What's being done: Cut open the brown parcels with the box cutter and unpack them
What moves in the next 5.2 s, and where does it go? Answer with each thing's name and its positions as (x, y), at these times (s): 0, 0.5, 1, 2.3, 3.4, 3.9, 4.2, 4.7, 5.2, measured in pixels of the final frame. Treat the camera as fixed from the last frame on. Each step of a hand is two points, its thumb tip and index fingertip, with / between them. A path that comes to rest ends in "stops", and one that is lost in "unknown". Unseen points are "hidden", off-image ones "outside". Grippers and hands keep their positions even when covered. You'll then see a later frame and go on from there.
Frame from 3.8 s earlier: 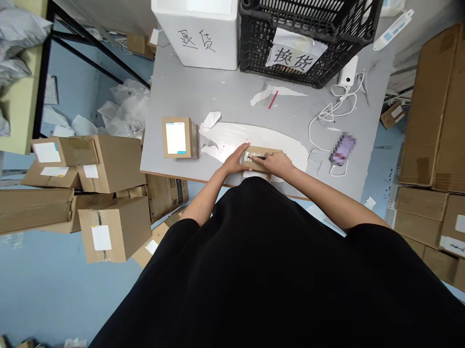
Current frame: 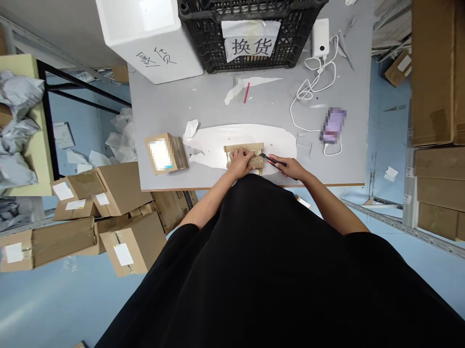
red and black box cutter: (277, 163) (276, 163) (279, 167) (281, 165) (276, 160) (281, 160) (281, 161) (281, 161) (291, 168)
left hand: (253, 168)/(254, 158) (254, 168)/(254, 158) (253, 168)/(253, 158) (245, 153)/(251, 143) (248, 153)/(253, 147) (249, 154)/(254, 148) (250, 154)/(254, 148) (250, 153)/(254, 149) (246, 150)/(248, 142)
right hand: (276, 165)/(270, 156) (275, 164)/(268, 156) (274, 167)/(267, 158) (278, 162)/(274, 152) (271, 159)/(266, 150) (276, 161)/(269, 153) (277, 163)/(270, 155) (274, 165)/(267, 157) (285, 165)/(281, 155)

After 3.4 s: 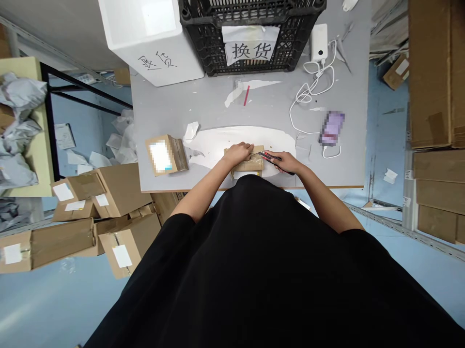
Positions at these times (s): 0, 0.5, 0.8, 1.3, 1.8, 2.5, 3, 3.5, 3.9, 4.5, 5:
red and black box cutter: (275, 161) (280, 162) (280, 164) (280, 164) (289, 171) (278, 179) (277, 171) (281, 170) (283, 171) (280, 169) (278, 171)
left hand: (247, 155)/(252, 149) (249, 156)/(254, 150) (249, 156)/(254, 150) (250, 155)/(253, 150) (245, 152)/(247, 144) (242, 169)/(258, 150) (249, 173)/(250, 155) (258, 171)/(250, 156) stops
right hand: (270, 161)/(265, 152) (275, 163)/(268, 155) (277, 165)/(270, 156) (273, 167)/(266, 158) (284, 167)/(280, 157) (274, 176)/(272, 165) (273, 168)/(271, 158) (276, 166)/(273, 156) (280, 167)/(277, 157) (275, 166)/(273, 156) (273, 169)/(272, 158)

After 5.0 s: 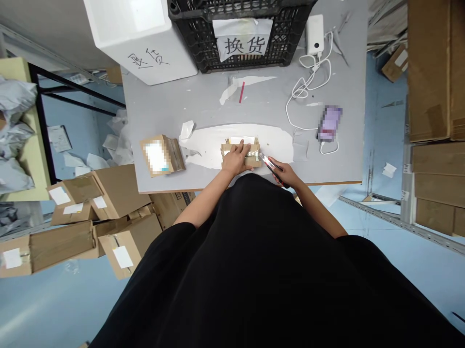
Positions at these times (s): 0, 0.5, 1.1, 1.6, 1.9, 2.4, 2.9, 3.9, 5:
left hand: (253, 170)/(250, 145) (253, 170)/(250, 144) (252, 170)/(250, 152) (252, 168)/(253, 162) (250, 165)/(248, 163) (245, 154)/(250, 144) (249, 150)/(253, 144) (245, 139)/(231, 121) (216, 153)/(214, 152)
right hand: (270, 167)/(268, 156) (270, 168)/(268, 157) (272, 171)/(268, 161) (271, 168)/(267, 158) (272, 169)/(270, 159) (277, 166)/(278, 161) (256, 156)/(257, 152) (244, 152)/(259, 141) (265, 147)/(267, 144)

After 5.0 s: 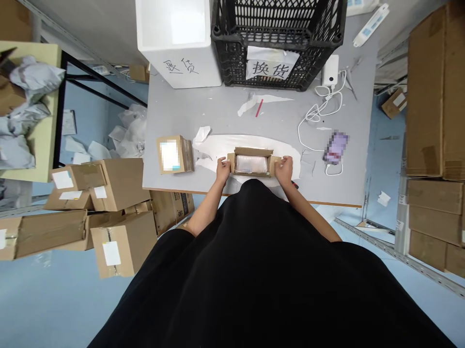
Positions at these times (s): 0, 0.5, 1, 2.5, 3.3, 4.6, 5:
small brown cardboard parcel: (252, 163) (253, 165) (253, 166) (253, 163) (249, 164) (204, 140) (204, 140)
red and black box cutter: (294, 185) (294, 185) (294, 185) (294, 185) (294, 185) (294, 185) (292, 171)
white foam wrapping sheet: (252, 164) (245, 164) (245, 165) (245, 165) (281, 154) (255, 171) (260, 171)
peach-colored illustrated pack: hidden hidden hidden hidden (284, 156) (255, 169) (260, 171)
left hand: (229, 161)/(227, 159) (244, 176)/(239, 161) (245, 182)/(239, 160) (247, 178)/(238, 153) (240, 177)/(235, 173) (245, 173)/(246, 167) (257, 159)/(260, 162)
right hand: (277, 161)/(279, 159) (250, 167)/(250, 158) (247, 173)/(248, 157) (252, 166)/(248, 160) (287, 161)/(288, 159) (262, 177)/(262, 175) (289, 177)/(294, 174)

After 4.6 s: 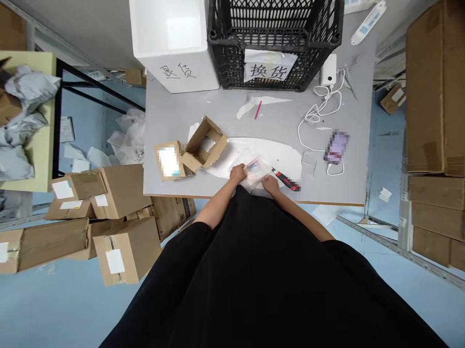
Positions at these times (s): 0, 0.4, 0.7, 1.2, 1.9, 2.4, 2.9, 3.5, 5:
red and black box cutter: (287, 181) (294, 172) (299, 167) (298, 180) stops
white foam wrapping sheet: (256, 173) (262, 172) (266, 170) (263, 167) (265, 168) (255, 168) (260, 168) (262, 168) (293, 174)
peach-colored illustrated pack: (256, 171) (262, 173) (265, 172) (262, 165) (264, 166) (248, 163) (246, 166) (246, 163) (261, 171)
left hand: (246, 176)/(247, 170) (258, 161)/(261, 165) (262, 168)/(266, 162) (257, 177)/(254, 167) (267, 183)/(256, 166) (249, 175)/(245, 167) (239, 174)/(236, 167) (255, 173)/(244, 165) (264, 174)/(255, 165)
right hand: (264, 179)/(264, 178) (291, 178)/(295, 175) (286, 174)/(288, 171) (267, 179)/(270, 175) (267, 178)/(268, 177) (263, 173)/(261, 173) (281, 174)/(280, 173) (281, 176)/(279, 178) (306, 181)/(309, 176)

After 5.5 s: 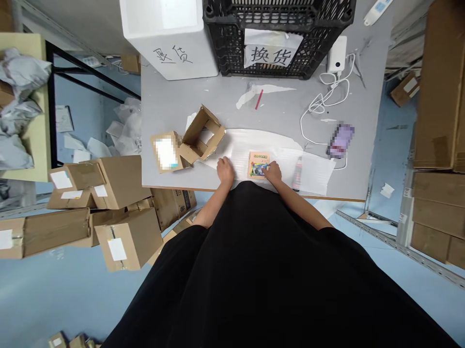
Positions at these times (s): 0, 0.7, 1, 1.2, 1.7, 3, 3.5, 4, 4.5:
peach-colored illustrated pack: (259, 165) (259, 165) (256, 161) (261, 166) (259, 166) (263, 163) (263, 167) (263, 167) (276, 105)
left hand: (232, 167)/(231, 161) (252, 167)/(250, 164) (257, 167)/(255, 164) (259, 171)/(260, 168) (253, 172)/(251, 171) (264, 170)/(260, 168) (255, 171)/(252, 166) (255, 169)/(253, 167) (268, 106)/(264, 105)
right hand: (263, 168)/(268, 166) (264, 170)/(267, 168) (258, 163)/(259, 165) (263, 165)/(263, 165) (264, 167)/(265, 166) (263, 163)/(263, 167) (267, 169)/(268, 167) (269, 170)/(269, 168) (279, 111)/(286, 105)

